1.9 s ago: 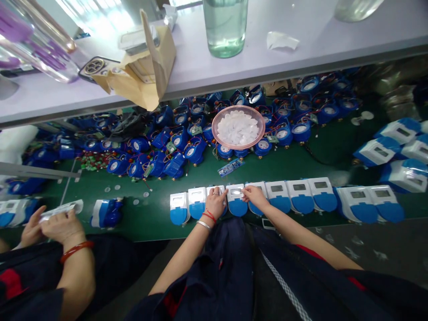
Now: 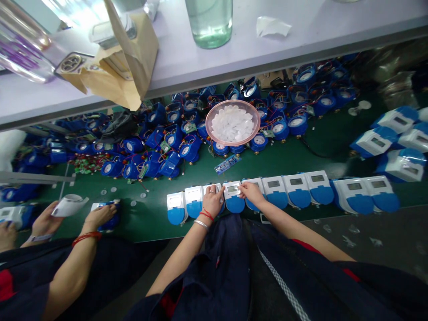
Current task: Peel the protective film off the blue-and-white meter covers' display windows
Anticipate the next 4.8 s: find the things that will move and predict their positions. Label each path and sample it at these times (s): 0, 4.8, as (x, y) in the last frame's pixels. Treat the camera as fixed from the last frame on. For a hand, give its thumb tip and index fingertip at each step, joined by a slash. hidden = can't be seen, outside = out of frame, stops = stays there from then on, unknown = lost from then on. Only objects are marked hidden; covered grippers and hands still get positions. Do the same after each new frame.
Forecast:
left hand: (222, 197)/(225, 186) (280, 202)/(279, 190)
right hand: (239, 187)/(240, 190) (284, 204)/(275, 201)

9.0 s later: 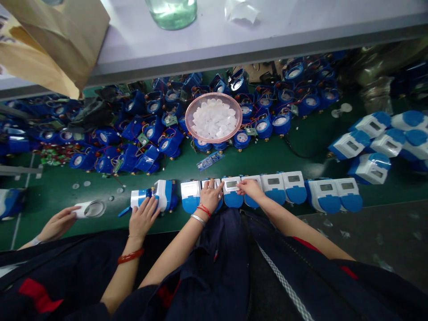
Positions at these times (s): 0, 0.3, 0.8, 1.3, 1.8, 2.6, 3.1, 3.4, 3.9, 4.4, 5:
clear display window film: hidden hidden (226, 194) (211, 236) (193, 273) (220, 264) (256, 211) (263, 203) (255, 183) stops
right hand: (237, 185)/(238, 188) (236, 185)/(238, 189) (237, 195)/(230, 189) (222, 238)/(209, 224) (202, 273)/(189, 257) (229, 257)/(227, 253) (296, 234)/(292, 227) (272, 203)/(270, 203) (262, 183)/(262, 185) stops

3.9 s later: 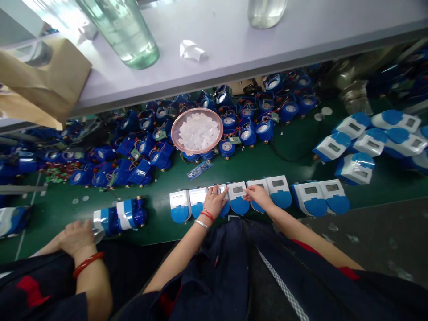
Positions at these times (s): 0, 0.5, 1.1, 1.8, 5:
left hand: (226, 199)/(228, 187) (228, 199)/(229, 187) (228, 198)/(229, 187) (228, 199)/(230, 187) (142, 222)/(144, 218)
right hand: (244, 190)/(245, 192) (243, 190)/(244, 192) (245, 189)/(245, 191) (244, 189)/(245, 191) (199, 218)/(195, 218)

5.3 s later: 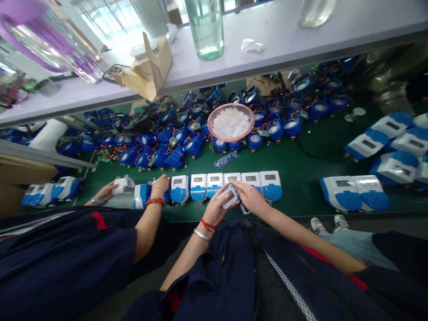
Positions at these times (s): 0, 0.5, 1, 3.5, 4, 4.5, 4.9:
clear display window film: (230, 196) (238, 187) (234, 188) (250, 196) (254, 191) (257, 187) (252, 174)
left hand: (224, 193)/(225, 186) (248, 185)/(249, 177) (172, 182)/(172, 188) (255, 191)/(255, 188) (206, 179)/(213, 188) (245, 179)/(246, 175) (242, 179)/(245, 171)
right hand: (239, 191)/(229, 182) (247, 196)/(241, 181) (243, 196)/(238, 180) (259, 190)/(256, 191) (294, 213)/(292, 215) (265, 185)/(266, 188) (259, 177)/(260, 179)

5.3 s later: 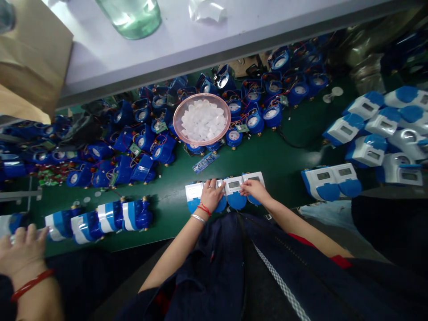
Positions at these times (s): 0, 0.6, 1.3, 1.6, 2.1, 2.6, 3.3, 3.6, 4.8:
clear display window film: hidden hidden (226, 198) (231, 205) (233, 207) (230, 205) (237, 205) (239, 204) (255, 196)
left hand: (223, 192)/(226, 182) (223, 192)/(226, 183) (227, 197)/(228, 184) (230, 203)/(229, 191) (233, 205)/(230, 194) (230, 202)/(228, 191) (236, 204)/(234, 191) (234, 199)/(237, 193) (248, 188)/(246, 190)
right hand: (240, 186)/(242, 187) (240, 186)/(241, 188) (240, 187)/(240, 187) (243, 201)/(231, 190) (240, 209)/(231, 194) (239, 208)/(228, 193) (241, 198)/(238, 197) (249, 199)/(246, 200) (263, 194)/(263, 196)

